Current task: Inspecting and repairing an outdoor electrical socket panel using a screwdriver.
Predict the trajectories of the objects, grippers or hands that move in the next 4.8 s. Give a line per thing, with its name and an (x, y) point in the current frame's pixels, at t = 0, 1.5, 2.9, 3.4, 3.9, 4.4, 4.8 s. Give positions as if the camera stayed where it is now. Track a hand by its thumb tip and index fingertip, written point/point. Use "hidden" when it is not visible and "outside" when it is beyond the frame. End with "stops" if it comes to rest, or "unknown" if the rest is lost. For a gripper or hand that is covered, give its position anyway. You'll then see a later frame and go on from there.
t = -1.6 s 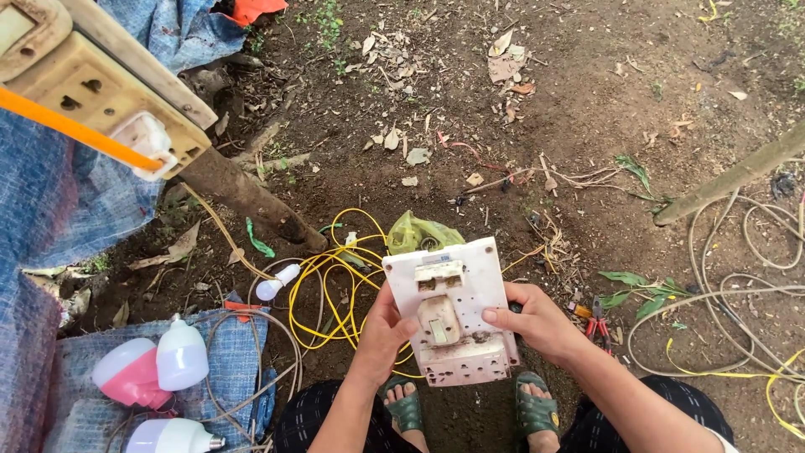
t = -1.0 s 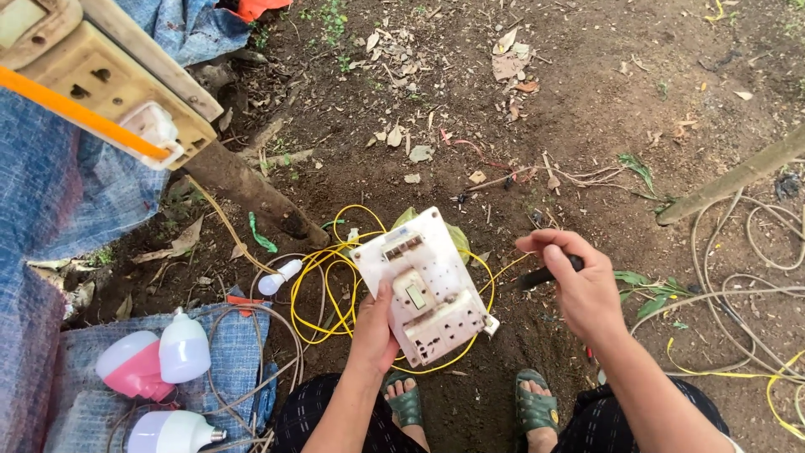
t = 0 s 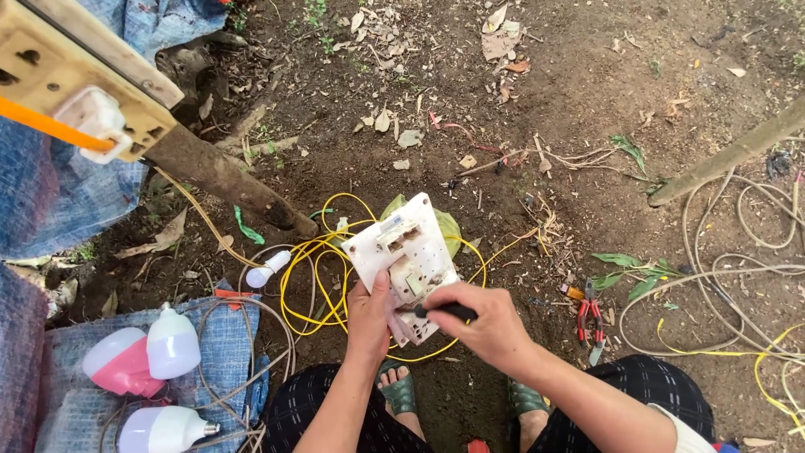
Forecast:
white electrical socket panel: (405, 268) (392, 257) (386, 261) (384, 259) (389, 261) (386, 264) (416, 337)
black-handled screwdriver: (438, 311) (452, 287) (444, 298) (457, 280) (453, 290) (458, 320) (569, 259)
left hand: (382, 271)/(394, 265) (379, 275)/(378, 256) (365, 276)/(364, 256) (365, 278)/(364, 255) (377, 281)/(371, 257) (375, 291)/(370, 265) (345, 338)/(394, 321)
right hand: (433, 317)/(428, 305) (444, 292)/(440, 284) (441, 293)/(438, 286) (455, 274)/(454, 264) (449, 285)/(444, 277) (464, 303)/(454, 303) (555, 262)/(588, 234)

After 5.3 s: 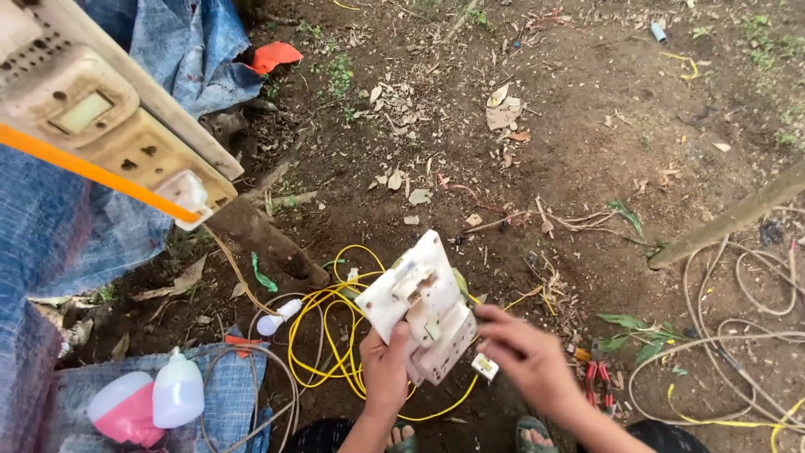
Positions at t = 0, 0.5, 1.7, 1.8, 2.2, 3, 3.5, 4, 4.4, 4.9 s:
white electrical socket panel: (419, 308) (417, 355) (412, 321) (409, 321) (418, 322) (435, 332) (424, 316) (430, 310) (442, 332) (452, 333)
black-handled screwdriver: (575, 322) (575, 327) (557, 320) (589, 307) (546, 306) (558, 313) (502, 324) (517, 314) (492, 318) (491, 326)
left hand: (405, 326)/(407, 305) (393, 384)/(395, 369) (356, 311)/(385, 295) (352, 309)/(384, 292) (379, 313)/(392, 307) (396, 317)/(422, 319) (384, 310)/(410, 312) (412, 309)/(384, 282) (426, 335)/(442, 312) (437, 332)/(437, 345)
right hand: (500, 331)/(492, 304) (558, 342)/(554, 332) (524, 309)/(535, 302) (553, 293)/(561, 280) (520, 304)/(510, 290) (529, 308)/(524, 287) (519, 322)/(509, 297) (533, 315)/(532, 292) (512, 309)/(508, 293) (501, 317)/(499, 301)

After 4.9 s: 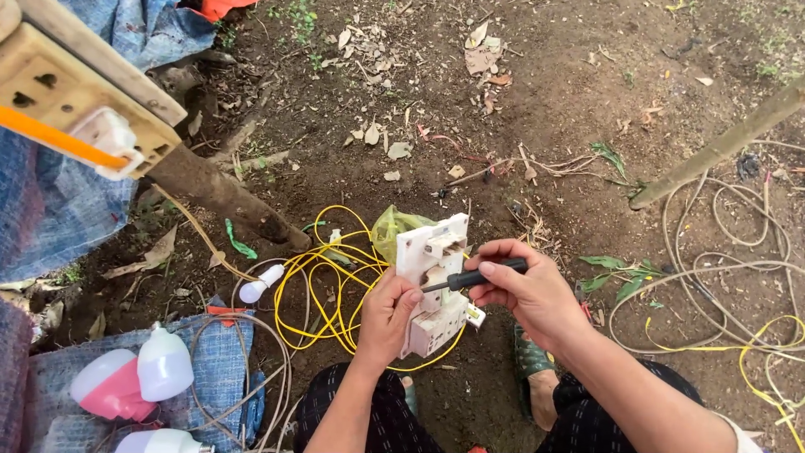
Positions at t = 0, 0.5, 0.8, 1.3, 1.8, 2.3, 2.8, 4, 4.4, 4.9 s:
white electrical socket panel: (434, 287) (432, 280) (460, 314) (455, 282) (439, 284) (322, 336) (328, 345) (406, 272) (406, 272) (386, 255)
black-handled screwdriver: (473, 277) (523, 291) (510, 312) (524, 291) (522, 314) (504, 272) (470, 305) (470, 279) (467, 282) (454, 296)
left hand: (419, 287)/(420, 301) (388, 288)/(394, 311) (426, 306)/(435, 317) (367, 265)/(358, 260) (406, 284)/(410, 261) (332, 287)/(370, 296) (331, 291)/(370, 296) (378, 278)/(379, 265) (377, 278)/(379, 264) (368, 284)/(367, 262)
right hand: (483, 267)/(480, 252) (485, 251)/(477, 238) (473, 274)/(458, 264) (494, 236)/(481, 240) (478, 243)/(474, 253) (481, 265)/(470, 249) (438, 316)/(430, 300) (472, 283)/(462, 266) (470, 287)/(460, 271) (475, 314)/(463, 291)

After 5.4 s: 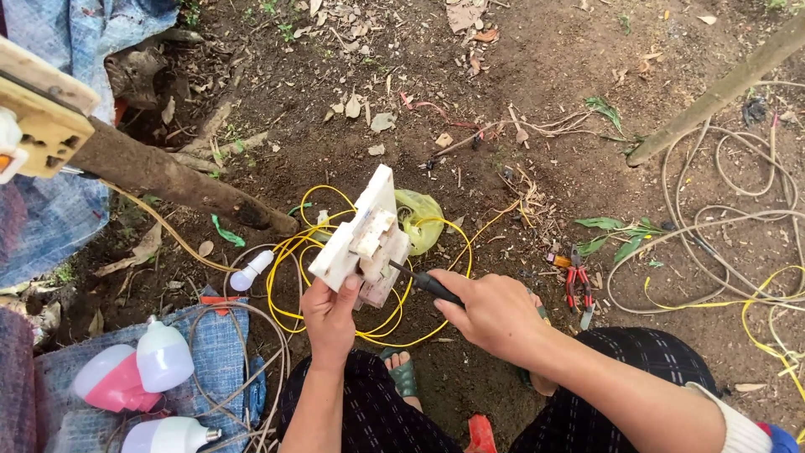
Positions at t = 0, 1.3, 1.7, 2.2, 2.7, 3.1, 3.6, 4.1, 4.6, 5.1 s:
white electrical socket panel: (365, 239) (361, 247) (357, 242) (353, 246) (352, 251) (364, 252) (361, 246) (357, 240) (349, 240) (364, 247)
left hand: (352, 277)/(355, 262) (351, 273)/(356, 270) (343, 269)/(338, 250) (339, 273)/(332, 247) (339, 269)/(326, 247) (356, 268)/(352, 257) (358, 268)/(352, 255) (350, 261)/(350, 266) (346, 266)/(351, 267) (357, 272)/(361, 266)
right hand: (441, 302)/(433, 276) (432, 285)/(435, 278) (427, 287)/(420, 298) (425, 295)/(427, 303) (430, 294)/(424, 282) (442, 297)/(424, 274) (424, 298)/(413, 300) (430, 282)/(418, 288) (425, 283)/(420, 264) (442, 290)/(432, 272)

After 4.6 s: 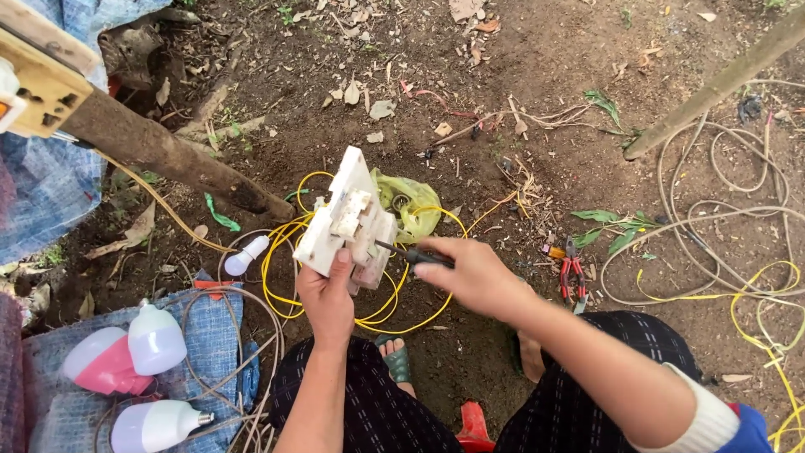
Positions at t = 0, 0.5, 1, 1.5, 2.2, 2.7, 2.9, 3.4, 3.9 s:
white electrical socket panel: (348, 223) (362, 231) (364, 228) (354, 228) (355, 230) (345, 229) (356, 227) (353, 230) (347, 228)
black-handled screwdriver: (415, 255) (417, 263) (417, 264) (417, 270) (419, 265) (414, 274) (417, 260) (418, 276) (413, 273)
left hand: (345, 248)/(350, 250) (356, 255)/(359, 250) (360, 258)/(363, 253) (354, 257)/(355, 247) (353, 261)/(354, 252) (336, 252)/(336, 235) (356, 253)/(361, 268) (343, 263)/(339, 243) (341, 262)/(340, 243)
right hand: (424, 267)/(419, 250) (440, 275)/(430, 257) (439, 276)/(415, 254) (422, 287)/(413, 285) (424, 273)/(435, 281) (422, 288)/(415, 297) (442, 277)/(432, 258) (427, 280)/(412, 295) (421, 288)/(407, 282)

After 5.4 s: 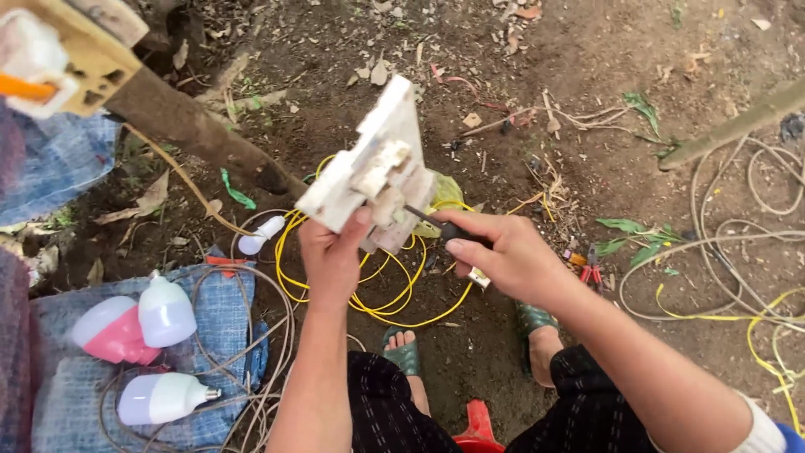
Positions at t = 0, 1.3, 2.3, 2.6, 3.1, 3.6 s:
white electrical socket panel: (372, 170) (406, 168) (406, 168) (417, 169) (421, 173) (399, 156)
black-handled screwdriver: (449, 230) (468, 231) (468, 229) (470, 239) (473, 227) (463, 199)
left hand: (368, 210)/(368, 197) (393, 195)/(397, 178) (400, 199)/(406, 198) (411, 198)/(417, 194) (411, 199)/(416, 186) (395, 185)/(398, 176)
right hand: (454, 245)/(437, 215) (469, 253)/(468, 266) (470, 239)/(467, 240) (466, 244)/(470, 263) (474, 236)/(471, 240) (476, 209)/(472, 185)

